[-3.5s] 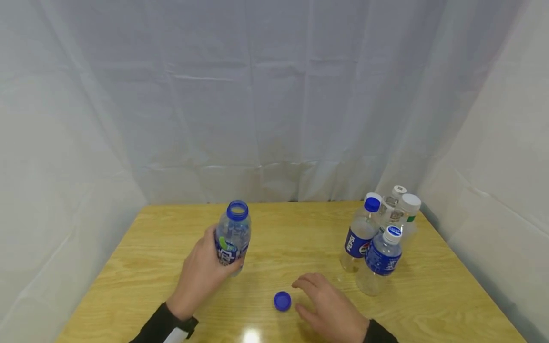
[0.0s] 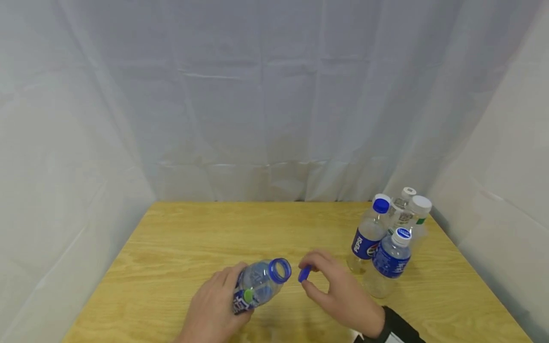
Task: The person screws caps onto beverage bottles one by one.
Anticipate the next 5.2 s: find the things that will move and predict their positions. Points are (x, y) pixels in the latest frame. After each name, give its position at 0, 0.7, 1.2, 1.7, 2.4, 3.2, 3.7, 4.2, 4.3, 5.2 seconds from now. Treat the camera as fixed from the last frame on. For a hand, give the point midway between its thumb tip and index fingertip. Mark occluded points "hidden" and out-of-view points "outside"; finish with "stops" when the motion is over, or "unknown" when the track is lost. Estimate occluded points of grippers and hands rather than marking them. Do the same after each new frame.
clear bottle with blue lime label: (255, 287) (257, 290) (261, 292) (264, 294) (269, 296) (270, 299) (273, 298) (272, 300) (272, 300) (276, 303)
blue bottle cap: (305, 273) (301, 274) (297, 278) (300, 281) (307, 278) (309, 283) (311, 280) (310, 283) (309, 284) (317, 284)
left hand: (243, 283) (247, 286) (251, 287) (255, 291) (259, 291) (259, 294) (261, 294) (261, 296) (262, 297) (268, 300)
right hand: (291, 272) (289, 269) (286, 273) (288, 278) (294, 271) (293, 277) (295, 274) (293, 280) (294, 283) (301, 279)

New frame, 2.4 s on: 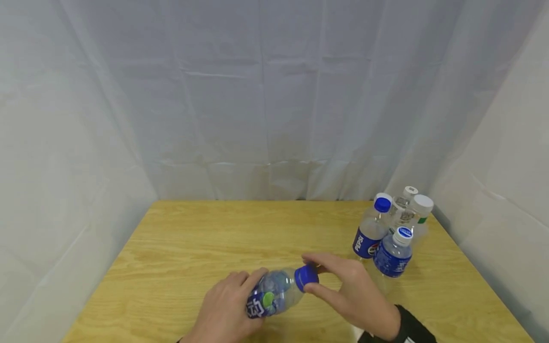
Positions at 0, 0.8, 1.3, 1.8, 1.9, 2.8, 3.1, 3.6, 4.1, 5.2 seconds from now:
clear bottle with blue lime label: (269, 294) (270, 297) (273, 297) (273, 299) (273, 299) (277, 302) (277, 302) (278, 301) stops
blue bottle cap: (307, 276) (309, 281) (311, 279) (310, 281) (309, 282) (317, 282) stops
left hand: (259, 289) (259, 292) (261, 292) (262, 294) (262, 295) (268, 299) (268, 297) stops
right hand: (294, 270) (293, 276) (295, 273) (294, 278) (294, 282) (302, 278) (302, 280) (302, 281) (303, 279) (306, 276)

